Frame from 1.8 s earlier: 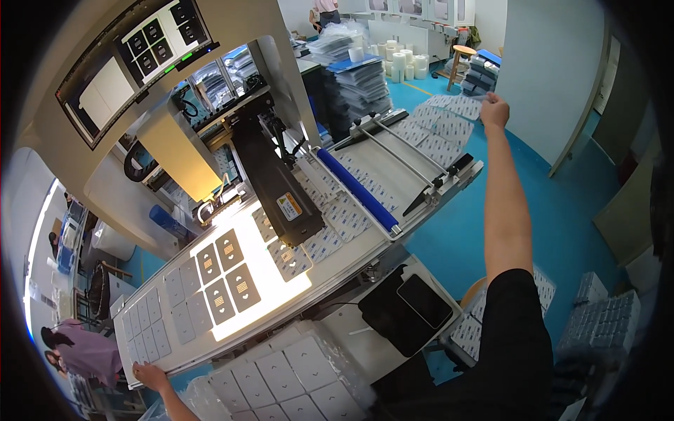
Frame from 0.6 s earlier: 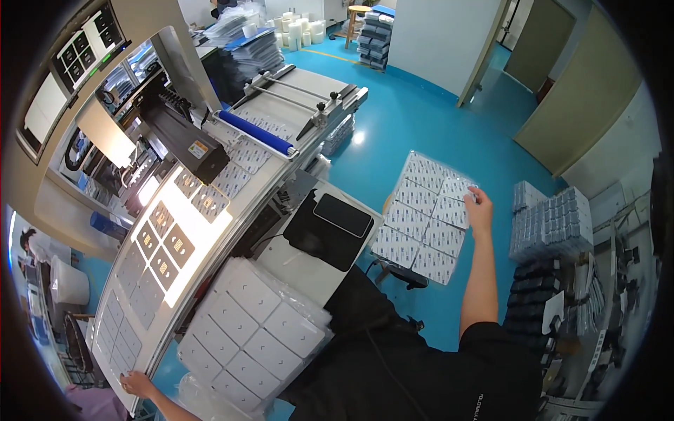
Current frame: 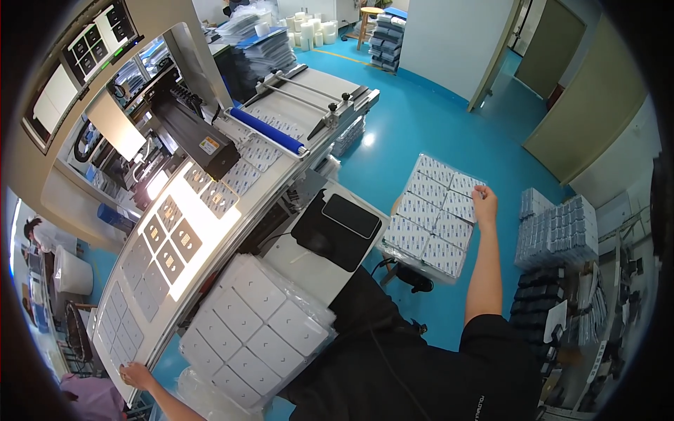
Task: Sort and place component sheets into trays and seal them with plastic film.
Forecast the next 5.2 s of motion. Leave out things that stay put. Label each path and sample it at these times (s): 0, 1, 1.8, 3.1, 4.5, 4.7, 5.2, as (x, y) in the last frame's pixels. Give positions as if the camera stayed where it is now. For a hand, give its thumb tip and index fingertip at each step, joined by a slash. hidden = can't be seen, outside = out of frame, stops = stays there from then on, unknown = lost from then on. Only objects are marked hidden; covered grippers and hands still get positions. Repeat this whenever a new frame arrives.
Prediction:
left hand: (130, 363)/(123, 365) (307, 341)/(282, 317) (337, 338)/(307, 310) (339, 340)/(324, 335) (318, 334)/(314, 332) (319, 335)/(315, 332) (313, 330)/(307, 329)
right hand: (476, 192)/(478, 189) (401, 195)/(416, 170) (397, 190)/(408, 174) (330, 311)/(328, 310) (340, 327)/(344, 330) (334, 327)/(342, 330) (331, 325)/(341, 324)

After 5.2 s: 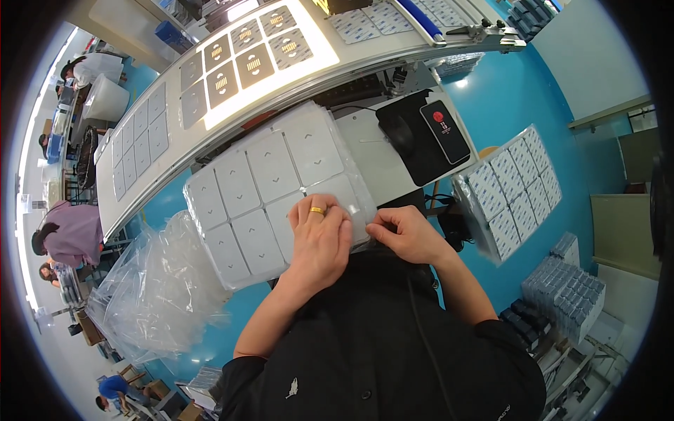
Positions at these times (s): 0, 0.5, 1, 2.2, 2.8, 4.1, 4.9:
clear plastic film: (275, 198) (276, 197) (275, 197) (274, 196) (273, 193) (254, 198) (228, 193)
left hand: (353, 226)/(348, 222) (356, 226)/(348, 226) (347, 210)/(338, 213) (352, 185)/(329, 197) (313, 167)/(290, 184) (263, 156)/(245, 180) (173, 187)/(175, 212)
right hand: (373, 230)/(382, 235) (367, 231)/(374, 237) (369, 217)/(384, 224) (362, 219)/(379, 229) (362, 219)/(381, 229) (291, 212)/(315, 141) (292, 208)/(316, 142)

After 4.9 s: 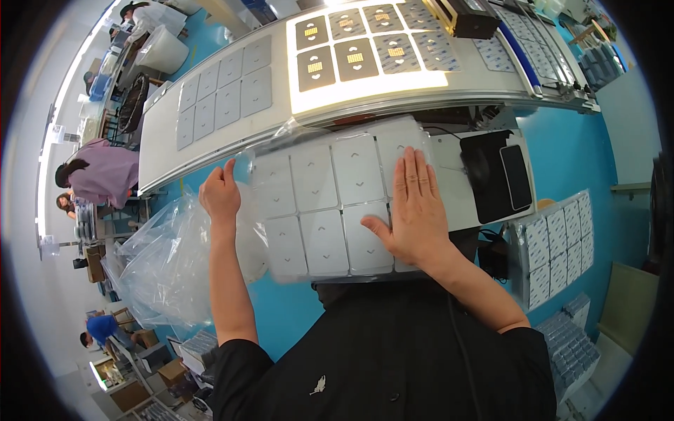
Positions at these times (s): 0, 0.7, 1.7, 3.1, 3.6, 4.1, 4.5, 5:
grey eight-panel sheet: (340, 205) (340, 205) (340, 205) (327, 222) (269, 233) (100, 189) (152, 133) (171, 136)
clear plastic film: (290, 179) (187, 198) (184, 265) hidden hidden hidden hidden hidden
left hand: (233, 160)/(228, 186) (153, 167)/(152, 184) (209, 251)/(182, 245) (323, 282)/(348, 284) (215, 273)/(218, 265) (58, 212)/(59, 199) (115, 171)/(114, 169) (149, 167)/(149, 166)
right hand: (369, 219)/(409, 159) (372, 217)/(409, 159) (399, 197)/(422, 152) (426, 194)/(407, 186) (408, 239)/(400, 230) (415, 230)/(405, 220) (419, 227)/(411, 220) (424, 223)/(416, 221)

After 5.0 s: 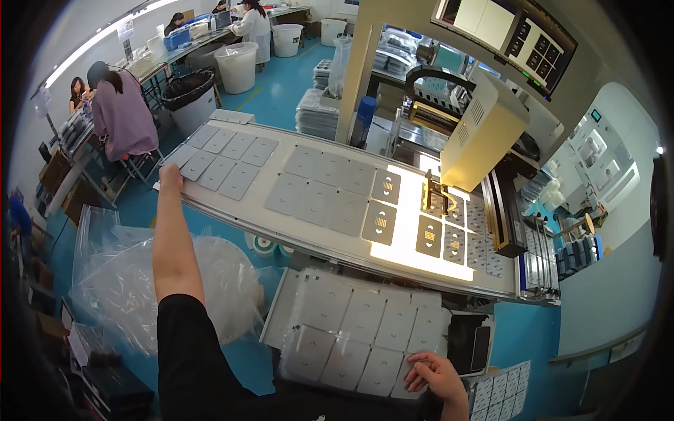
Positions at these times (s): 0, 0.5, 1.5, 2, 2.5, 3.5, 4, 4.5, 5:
white sheet with blue printed backing: (538, 261) (538, 261) (535, 258) (528, 251) (598, 281) (492, 400) (486, 397) (492, 396) (502, 399)
grey eight-panel sheet: (219, 159) (250, 163) (302, 189) stops
left hand: (181, 163)/(180, 162) (222, 183)/(202, 182) (396, 398)/(422, 372) unknown
right hand: (421, 366)/(412, 362) (419, 366)/(412, 361) (565, 275)/(566, 279) (556, 263)/(559, 269) (624, 278)/(622, 280) (529, 404)/(528, 404) (525, 399)/(525, 398) (521, 391)/(534, 386) (467, 388)/(486, 374)

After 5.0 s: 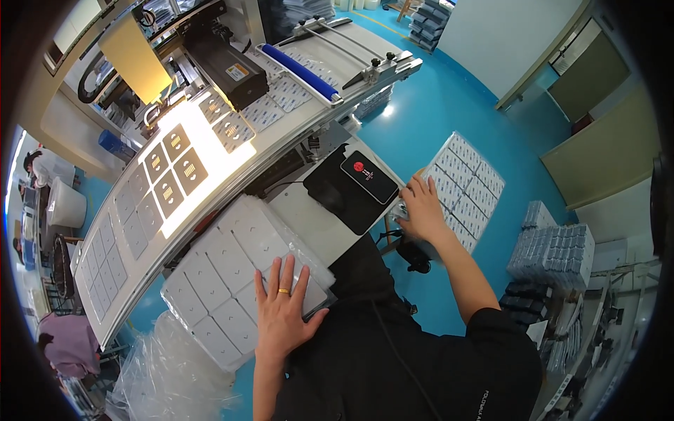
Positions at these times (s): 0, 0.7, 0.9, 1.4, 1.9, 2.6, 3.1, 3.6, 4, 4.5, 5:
left hand: (326, 311)/(309, 269) (324, 304)/(311, 268) (323, 303)/(309, 266) (325, 304)/(311, 267) (327, 304)/(312, 266) (328, 303)/(322, 301) (331, 304)/(328, 302) (327, 301)/(324, 298) (308, 294)/(305, 293) (323, 287)/(313, 288) (284, 282)/(284, 284)
right hand: (405, 221)/(405, 194) (333, 299)/(315, 288) outside outside outside (339, 271)/(340, 271) (344, 296)/(341, 295) (338, 299)/(339, 300) (335, 298)/(338, 301) (331, 295)/(334, 299) (326, 288)/(337, 299)

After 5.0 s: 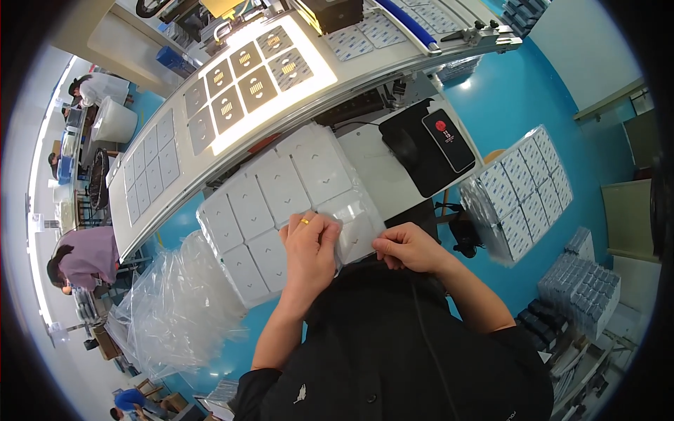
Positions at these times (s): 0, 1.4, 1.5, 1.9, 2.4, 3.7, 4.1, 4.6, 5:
clear plastic film: (289, 213) (278, 212) (277, 212) (269, 219) (214, 225) (69, 325) (165, 325) hidden hidden
left hand: (336, 226)/(335, 228) (304, 178)/(288, 199) (304, 178)/(290, 198) (288, 174)/(272, 196) (170, 208)/(174, 224) (71, 345)/(72, 341) (184, 298)/(180, 303) (253, 251)/(232, 244) (253, 252)/(238, 249)
right hand: (377, 243)/(385, 259) (363, 232)/(381, 223) (332, 221)/(345, 183) (299, 236)/(307, 165) unknown

